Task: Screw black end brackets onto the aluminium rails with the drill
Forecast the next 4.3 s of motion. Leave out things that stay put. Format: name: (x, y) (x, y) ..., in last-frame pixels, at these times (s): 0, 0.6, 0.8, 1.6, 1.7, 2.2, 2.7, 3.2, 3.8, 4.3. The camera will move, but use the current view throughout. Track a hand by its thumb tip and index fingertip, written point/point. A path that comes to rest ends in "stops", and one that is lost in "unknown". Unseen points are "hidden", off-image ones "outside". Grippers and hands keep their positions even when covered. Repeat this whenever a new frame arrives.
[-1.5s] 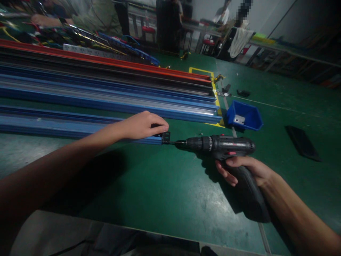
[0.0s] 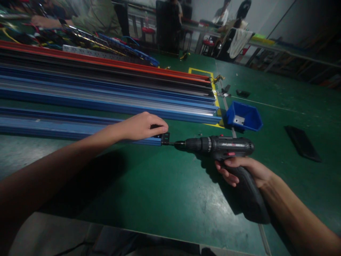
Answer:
black cordless drill: (227, 150) (228, 150) (227, 150) (271, 134) (267, 135) (261, 139) (243, 143) (233, 148) stops
left hand: (167, 130)/(167, 133) (166, 130)/(168, 132) (166, 129)/(170, 128) (181, 128)/(180, 127) (191, 131)/(189, 128) (200, 133)/(197, 136) (182, 125)/(177, 130) (171, 116)/(170, 116) (168, 116)/(171, 115) (169, 119)/(172, 118)
right hand: (225, 163)/(219, 166) (226, 163)/(217, 166) (227, 163)/(217, 166) (276, 145)/(262, 135) (273, 146)/(259, 137) (265, 150)/(248, 143) (246, 159)/(229, 154) (237, 163)/(220, 159) stops

